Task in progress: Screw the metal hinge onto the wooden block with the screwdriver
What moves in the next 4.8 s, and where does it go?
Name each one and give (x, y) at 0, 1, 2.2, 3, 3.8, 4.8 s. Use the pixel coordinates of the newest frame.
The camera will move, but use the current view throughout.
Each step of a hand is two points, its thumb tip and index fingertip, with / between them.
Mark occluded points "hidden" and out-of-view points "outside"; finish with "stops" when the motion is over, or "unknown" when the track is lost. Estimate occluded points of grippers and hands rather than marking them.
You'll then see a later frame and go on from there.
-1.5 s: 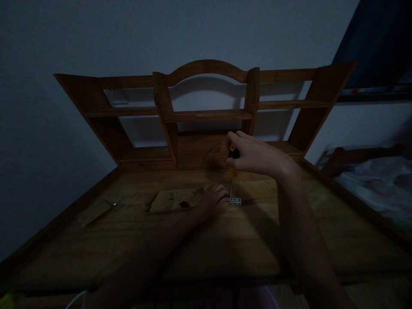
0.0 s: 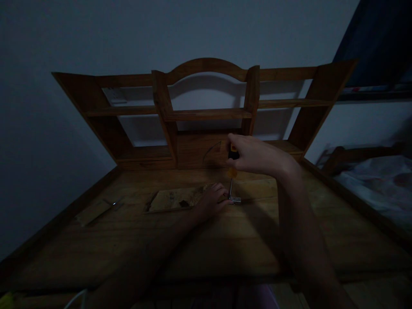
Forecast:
yellow and black screwdriver: (232, 169) (231, 168) (233, 168) (232, 168) (235, 164) (292, 137)
small metal hinge: (234, 200) (234, 201) (234, 202) (234, 202) (234, 204) (245, 194)
left hand: (232, 203)/(228, 199) (231, 198)/(227, 198) (228, 197)/(231, 198) (229, 197)/(229, 198) (230, 196)/(231, 200) (230, 186)/(224, 190)
right hand: (229, 160)/(228, 154) (226, 156)/(225, 154) (228, 155)/(229, 155) (223, 156)/(226, 153) (233, 153)/(232, 149) (298, 124)/(297, 120)

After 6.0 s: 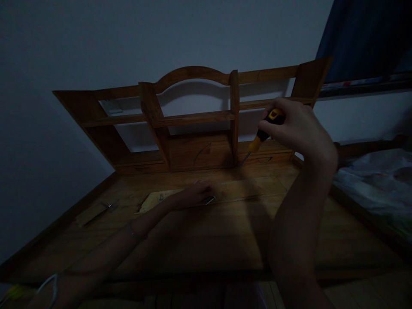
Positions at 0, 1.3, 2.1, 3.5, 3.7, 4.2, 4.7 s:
yellow and black screwdriver: (259, 138) (258, 138) (227, 113) (101, 219) (97, 220) (95, 224) (95, 224)
left hand: (213, 193)/(211, 195) (210, 192)/(213, 194) (83, 211)/(94, 205) (82, 234)/(93, 224) (74, 234)/(89, 222) (74, 231)/(85, 220) (76, 230)/(85, 218)
right hand: (263, 124)/(261, 121) (260, 124)/(261, 121) (221, 122)/(228, 94) (80, 249)/(73, 243) (82, 249)/(68, 240) (167, 184)/(161, 176) (202, 207)/(201, 199)

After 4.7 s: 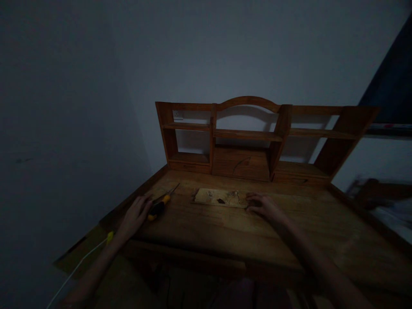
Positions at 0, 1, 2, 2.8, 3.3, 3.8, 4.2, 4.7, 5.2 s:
small metal hinge: (250, 203) (235, 227) (231, 228) (173, 209) (150, 201) stops
left hand: (151, 204)/(153, 196) (227, 229)/(234, 223) (225, 229)/(224, 228) unknown
right hand: (248, 210)/(245, 202) (239, 226)/(239, 226) (238, 233)/(236, 230) (244, 233)/(239, 235) stops

